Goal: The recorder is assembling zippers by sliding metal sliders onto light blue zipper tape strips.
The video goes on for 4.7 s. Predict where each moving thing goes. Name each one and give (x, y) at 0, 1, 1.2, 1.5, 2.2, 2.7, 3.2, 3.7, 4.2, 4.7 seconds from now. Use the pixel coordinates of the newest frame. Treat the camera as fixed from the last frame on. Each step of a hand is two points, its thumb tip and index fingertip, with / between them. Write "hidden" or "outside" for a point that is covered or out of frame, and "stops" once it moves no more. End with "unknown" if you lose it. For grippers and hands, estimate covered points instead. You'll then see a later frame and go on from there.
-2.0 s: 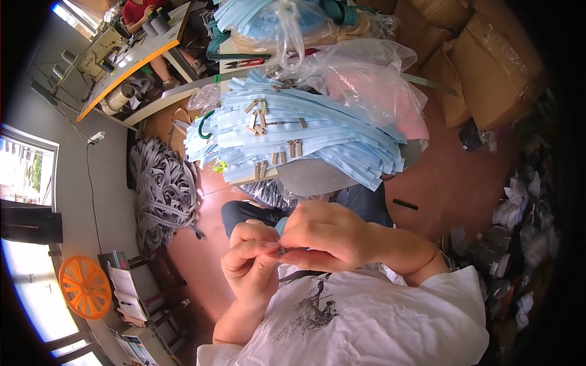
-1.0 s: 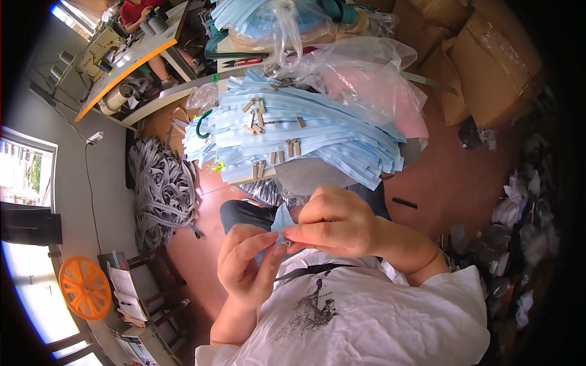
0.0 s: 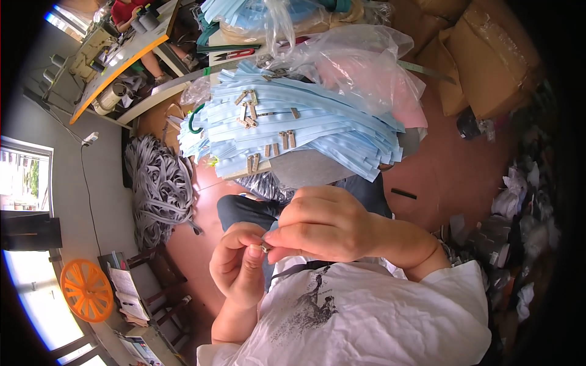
light blue zipper tape strip: (273, 229) (274, 220) (269, 237) (270, 239) (280, 228) (288, 220) hidden hidden hidden (281, 226)
small metal zipper slider: (265, 247) (273, 236) (274, 236) (277, 235) (280, 225) (287, 233) (288, 234) (275, 230) (273, 214) (322, 169)
left hand: (257, 247)/(256, 241) (267, 236)/(262, 231) (267, 238)/(263, 235) (271, 242)/(266, 238) (275, 227)/(270, 226) (281, 232)/(280, 226) (280, 229)/(280, 230) (262, 223)/(272, 223) (260, 215)/(265, 213) (253, 218)/(259, 215)
right hand: (277, 259)/(275, 235) (287, 244)/(287, 232) (283, 250)/(282, 233) (284, 249)/(282, 230) (287, 236)/(289, 222) (292, 247)/(313, 233) (292, 247)/(317, 239) (280, 245)/(293, 237) (281, 228)/(291, 219) (321, 177)/(314, 179)

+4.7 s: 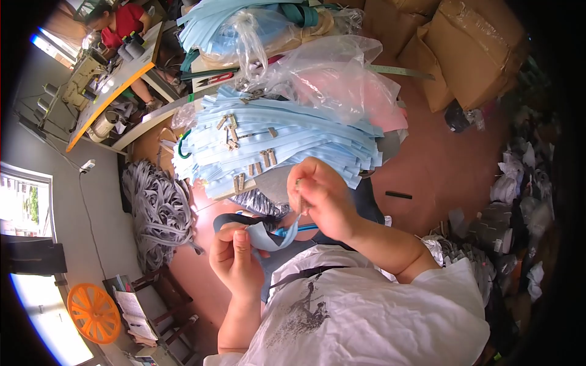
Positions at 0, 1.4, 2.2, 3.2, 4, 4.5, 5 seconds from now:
light blue zipper tape strip: (267, 239) (285, 255) (283, 230) (281, 233) (280, 233) stops
small metal zipper slider: (299, 183) hidden (306, 203) (300, 219) (288, 220) stops
left hand: (240, 233)/(246, 229) (306, 273)/(295, 232) (284, 232)/(284, 225) (283, 236)/(277, 231) stops
right hand: (297, 190)/(293, 193) (307, 256)/(300, 255) (313, 209)/(306, 206) (306, 213)/(296, 219) (297, 218)/(289, 222) (295, 222)/(287, 221) (293, 222)/(285, 218)

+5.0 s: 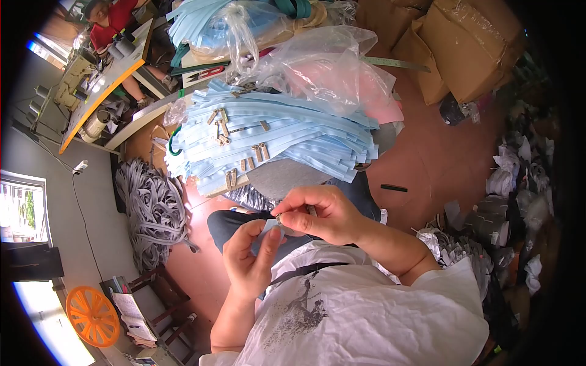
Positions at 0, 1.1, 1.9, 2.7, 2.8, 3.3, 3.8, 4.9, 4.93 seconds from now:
small metal zipper slider: (277, 218) (279, 222) (284, 224) (282, 226) (280, 227) (276, 221) (274, 224) (265, 225) (266, 225)
left hand: (274, 231)/(272, 230) (276, 232)/(272, 227) (276, 235)/(272, 230) (274, 232)/(273, 230) (274, 233)/(273, 230) (269, 230)/(267, 224) (267, 226)/(267, 224) (257, 228)/(261, 224) (257, 229)/(261, 224)
right hand: (287, 219)/(278, 215) (286, 221)/(276, 214) (291, 224)/(284, 218) (290, 227)/(285, 220) (288, 230)/(283, 222) (285, 233)/(277, 216) (283, 232)/(284, 222) (265, 235)/(273, 223) (266, 237)/(274, 224)

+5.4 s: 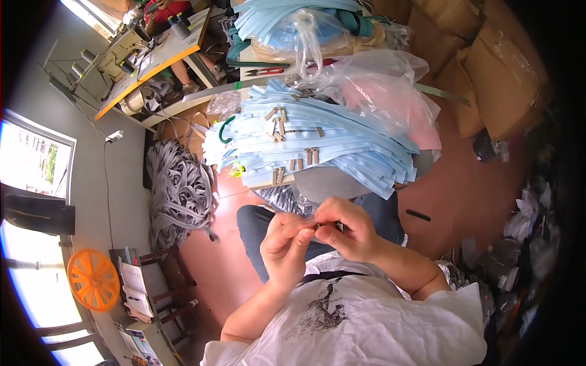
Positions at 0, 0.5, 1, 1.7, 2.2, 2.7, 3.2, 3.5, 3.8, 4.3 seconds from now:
light blue zipper tape strip: hidden hidden (305, 246) (307, 260) (317, 243) (324, 228) hidden hidden hidden hidden
small metal zipper slider: (316, 226) (302, 242) (299, 282) (308, 290) (321, 245) (322, 239) (306, 230) (308, 226) (319, 230) (327, 228)
left hand: (312, 231)/(311, 225) (291, 239)/(298, 237) (291, 290)/(295, 275) (300, 296)/(303, 286) (313, 247)/(314, 238) (319, 237)/(317, 233) (297, 221)/(308, 228) (297, 218)/(307, 225) (313, 231)/(312, 225) (320, 232)/(318, 227)
right hand: (314, 236)/(319, 225) (302, 249)/(311, 236) (300, 292)/(309, 271) (307, 291)/(314, 281) (323, 257)/(333, 242) (327, 250)/(339, 245) (308, 238)/(324, 238) (312, 235)/(326, 232) (319, 239)/(327, 234) (325, 235)/(332, 232)

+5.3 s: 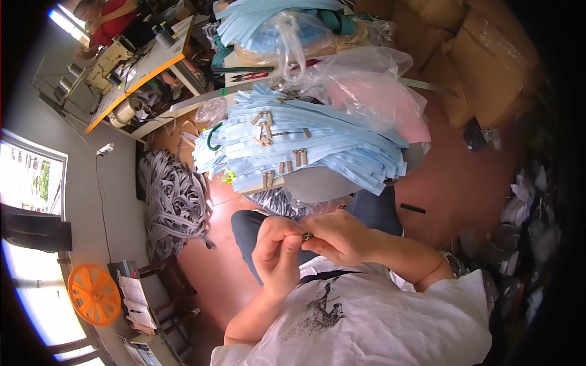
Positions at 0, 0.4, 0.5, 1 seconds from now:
light blue zipper tape strip: hidden (296, 218) (305, 218) (321, 218)
small metal zipper slider: (306, 236) (305, 235) (307, 234) (319, 242)
left hand: (299, 235)/(299, 235) (299, 240)/(296, 235) (300, 239)/(296, 233) (318, 249)/(312, 239)
right hand: (301, 247)/(311, 239) (312, 242)/(316, 232) (314, 241)/(319, 232) (329, 247)/(333, 237)

